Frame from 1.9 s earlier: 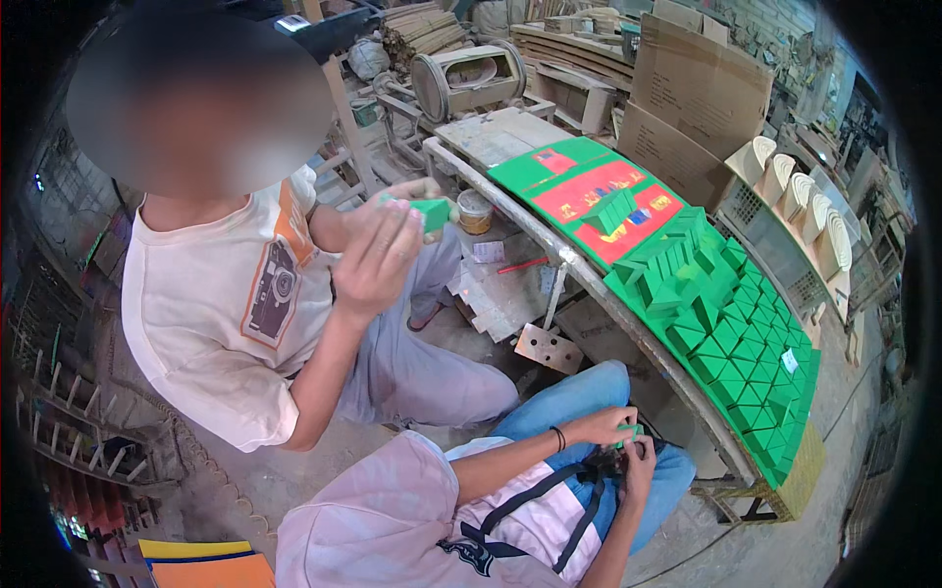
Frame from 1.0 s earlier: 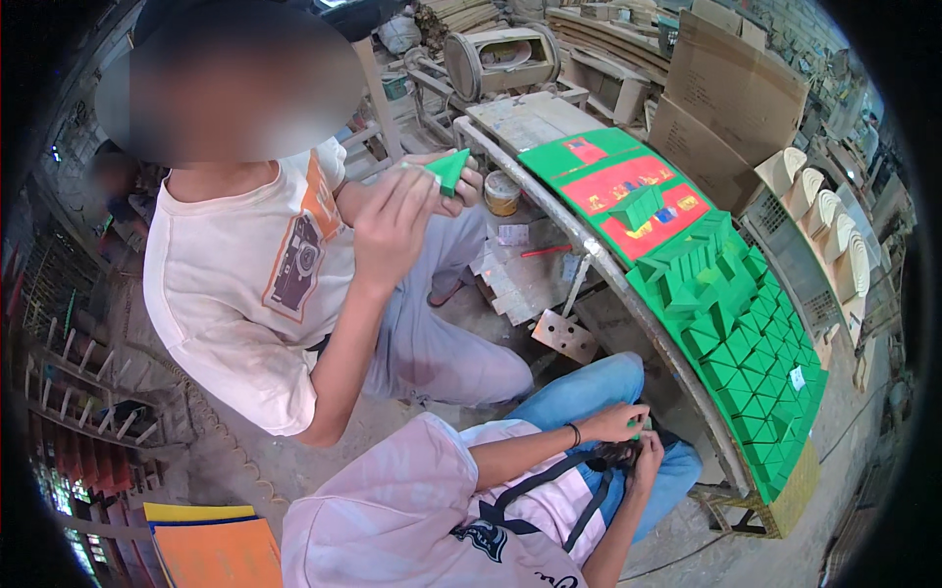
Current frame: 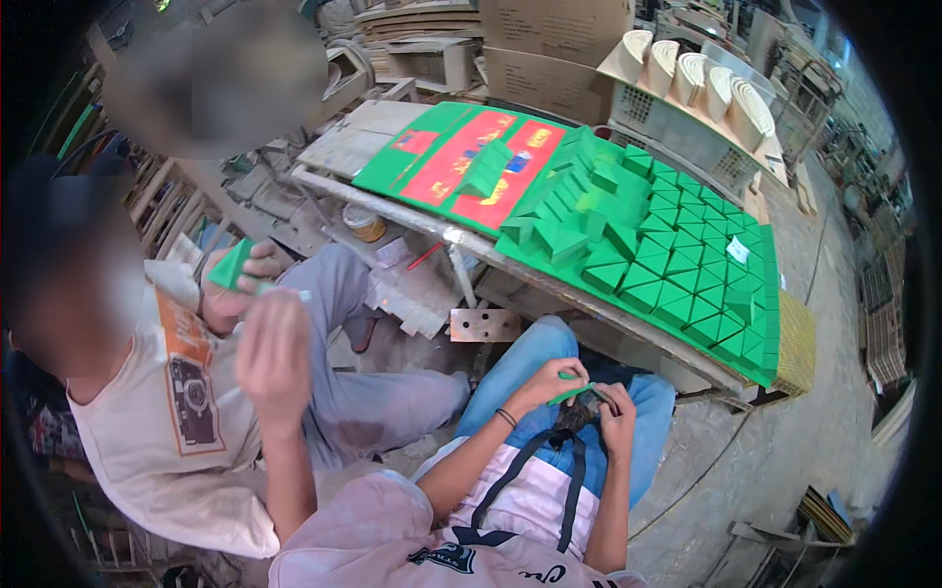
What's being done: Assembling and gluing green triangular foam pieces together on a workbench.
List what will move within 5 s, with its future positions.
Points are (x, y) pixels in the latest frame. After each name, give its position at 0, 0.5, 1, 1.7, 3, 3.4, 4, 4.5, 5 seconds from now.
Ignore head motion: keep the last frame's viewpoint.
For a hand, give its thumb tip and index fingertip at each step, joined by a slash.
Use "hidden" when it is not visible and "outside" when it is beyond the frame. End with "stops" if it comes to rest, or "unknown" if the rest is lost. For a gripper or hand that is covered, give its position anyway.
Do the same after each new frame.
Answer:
green triangular block: (568, 391) (572, 395) (577, 396) (570, 397) (549, 384) (549, 386) (552, 389) (558, 391) (569, 393)
small piece of sandpaper: (601, 395) (601, 396) (603, 397) (603, 394) (584, 378) hidden hidden hidden (590, 392)
left hand: (585, 385)/(584, 383) (587, 391)/(586, 384) (590, 394)/(587, 386) (590, 386)/(585, 392) (567, 375)/(564, 376) (567, 376)/(566, 376) (567, 382)/(567, 380) (571, 381)/(570, 383) (582, 380)/(580, 383)
right hand: (603, 406)/(597, 388) (603, 405)/(596, 392) (605, 406)/(597, 393) (602, 396)/(598, 386) (576, 378)/(574, 373) (577, 383)/(575, 378) (571, 388)/(568, 382) (568, 392)/(565, 387) (587, 397)/(587, 383)

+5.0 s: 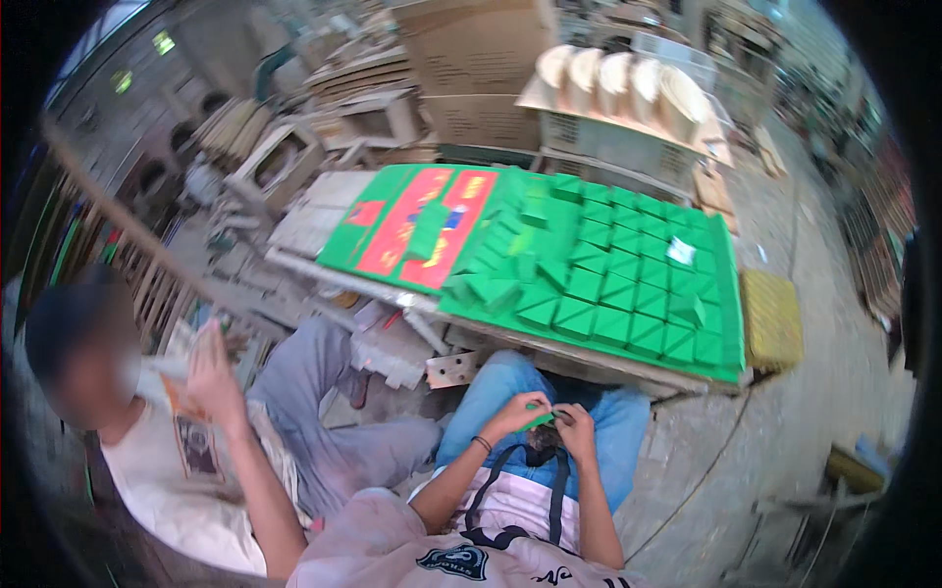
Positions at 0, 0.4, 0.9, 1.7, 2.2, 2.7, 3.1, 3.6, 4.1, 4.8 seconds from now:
green triangular block: (539, 420) (547, 414) (551, 420) (525, 406) (525, 407) (530, 417) (531, 418) (539, 416) (539, 422) (553, 411)
left hand: (548, 407)/(548, 409) (556, 405)/(552, 405) (548, 410)/(544, 414) (530, 390)/(525, 394) (531, 394)/(527, 398) (536, 403)/(531, 406) (536, 404)/(534, 407) (546, 402)/(550, 398) (546, 402)/(545, 401) (545, 393)/(551, 393)
right hand: (559, 420)/(557, 408) (566, 416)/(561, 405) (562, 423)/(557, 416) (545, 417)/(542, 409) (547, 419)/(545, 410) (551, 425)/(547, 414) (552, 424)/(549, 415) (562, 424)/(559, 407) (560, 425)/(556, 410) (545, 433)/(553, 427)

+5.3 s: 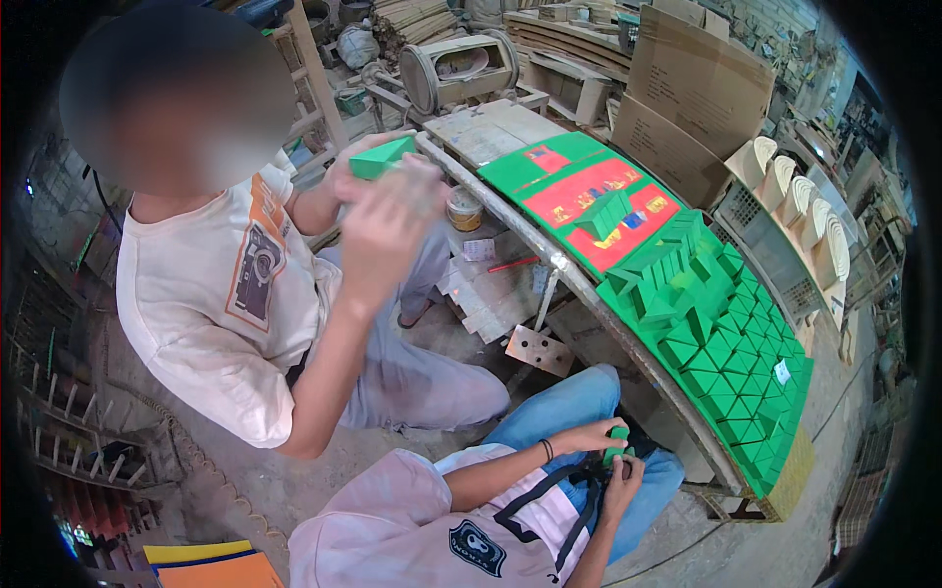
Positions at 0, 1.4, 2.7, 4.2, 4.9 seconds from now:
small piece of sandpaper: (626, 466) (636, 466) (633, 438) stops
right hand: (616, 459)/(619, 459) (622, 466)/(632, 456) (629, 463)/(636, 441) stops

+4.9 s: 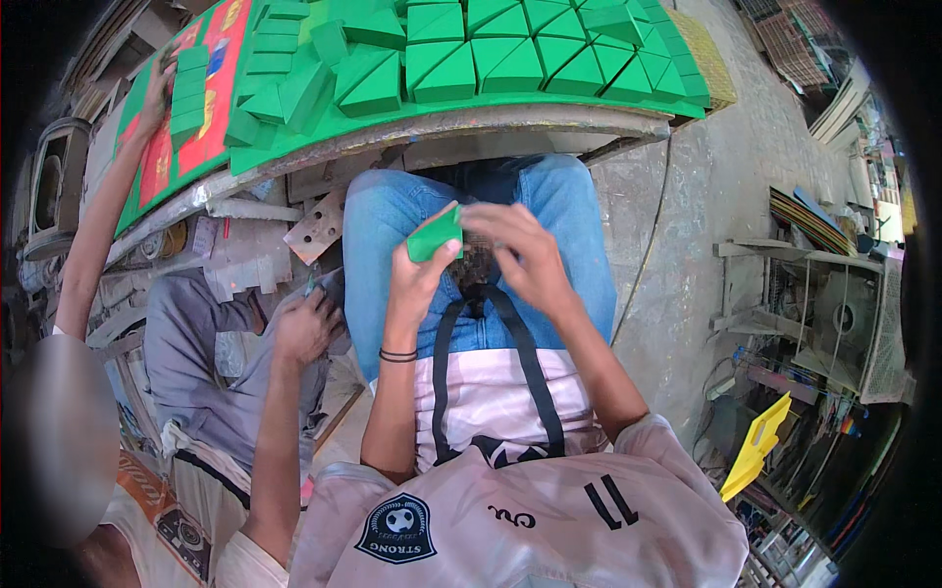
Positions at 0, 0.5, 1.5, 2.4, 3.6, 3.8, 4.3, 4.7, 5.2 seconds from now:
green triangular block: (436, 237) (434, 241) (430, 254) (423, 255) (421, 257) (421, 256) (418, 252) stops
small piece of sandpaper: (471, 215) (472, 212) (451, 226) (446, 214) (449, 204) (448, 203) (445, 215) (417, 270) (428, 248)
left hand: (454, 241)/(454, 211) (445, 243)/(455, 224) (410, 235)/(450, 250) (400, 231)/(438, 268) (411, 228)/(442, 224) (413, 231)/(435, 223) (410, 227)/(433, 220) stops
right hand: (500, 246)/(472, 224) (503, 246)/(470, 223) (485, 256)/(455, 227) (485, 242)/(452, 218) (479, 251)/(440, 239) (479, 248)/(441, 234) (475, 249)/(435, 234) (476, 269)/(433, 263) (479, 267)/(436, 258)

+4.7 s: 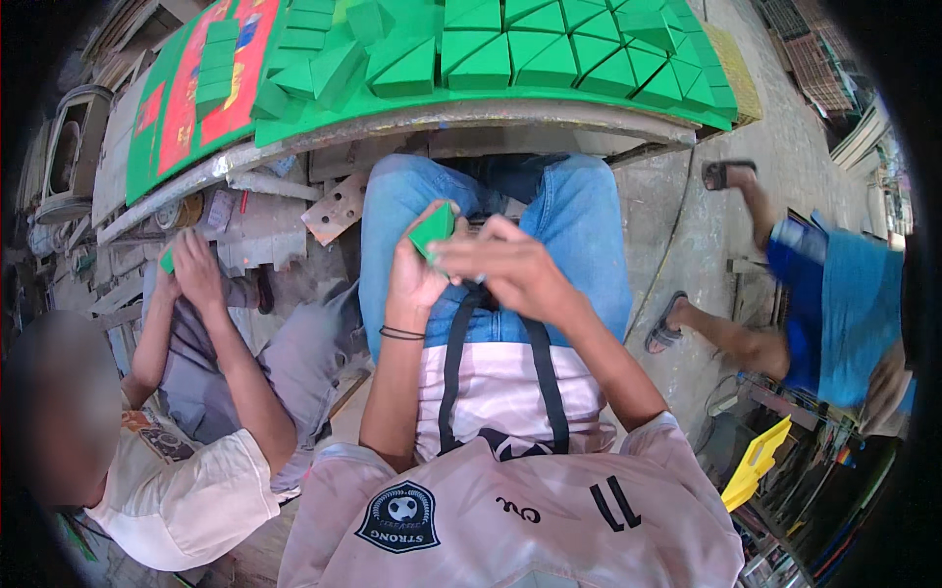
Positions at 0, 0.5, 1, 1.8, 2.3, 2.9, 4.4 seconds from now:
green triangular block: (433, 231) (434, 235) (440, 240) (431, 243) (439, 238) (413, 241) (424, 269)
small piece of sandpaper: (437, 256) (449, 235) (464, 219) hidden hidden (440, 159) (481, 150)
left hand: (428, 212)/(451, 207) (428, 210)/(454, 208) (432, 215)/(456, 212) (423, 216)/(449, 225) (425, 203)/(453, 213) (381, 226)/(395, 221) (388, 252)/(399, 241)
right hand: (496, 261)/(454, 250) (499, 258)/(457, 246) (500, 252)/(460, 239) (485, 258)/(452, 238) (491, 255)/(458, 238) (462, 170)/(436, 149) (467, 164)/(466, 141)

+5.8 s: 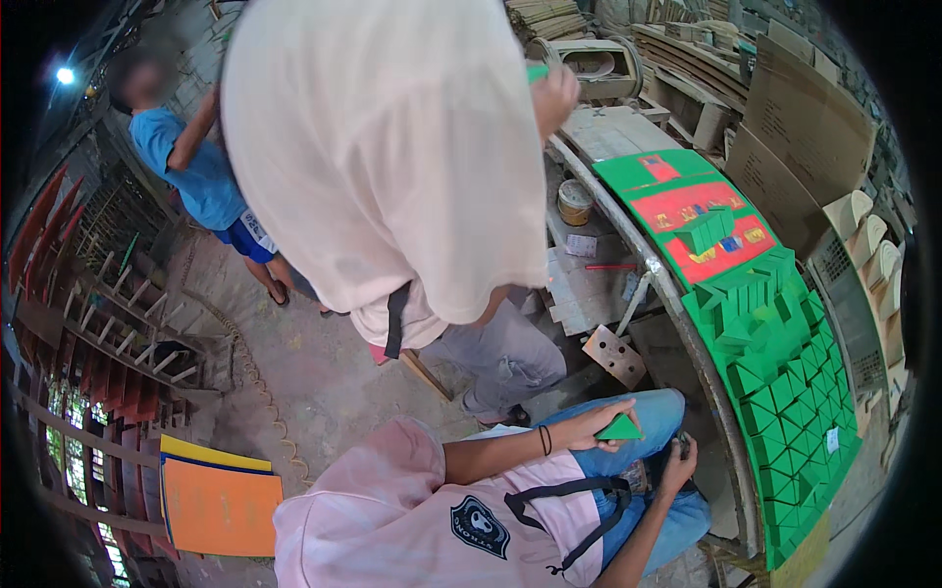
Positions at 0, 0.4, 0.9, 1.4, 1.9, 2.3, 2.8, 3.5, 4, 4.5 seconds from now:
green triangular block: (620, 429) (636, 411) (654, 410) (653, 410) (652, 410) (651, 407) (653, 415) stops
small piece of sandpaper: (683, 445) (675, 438) (660, 427) (655, 423) (664, 423) (650, 422) (664, 422) (668, 423) (673, 423) hidden
left hand: (631, 399)/(636, 430) (646, 382)/(649, 410) (666, 392)/(671, 409) (664, 390)/(668, 406) (661, 393)/(664, 410) (659, 391)/(663, 406) (664, 397)/(664, 415) (664, 397)/(663, 414) (665, 402)/(664, 419) (661, 401)/(657, 416)
right hand: (675, 442)/(683, 435) (669, 441)/(677, 432) (651, 442)/(662, 428) (649, 439)/(659, 423) (643, 438)/(654, 422) (645, 439)/(653, 424) (649, 440)/(658, 425) stops

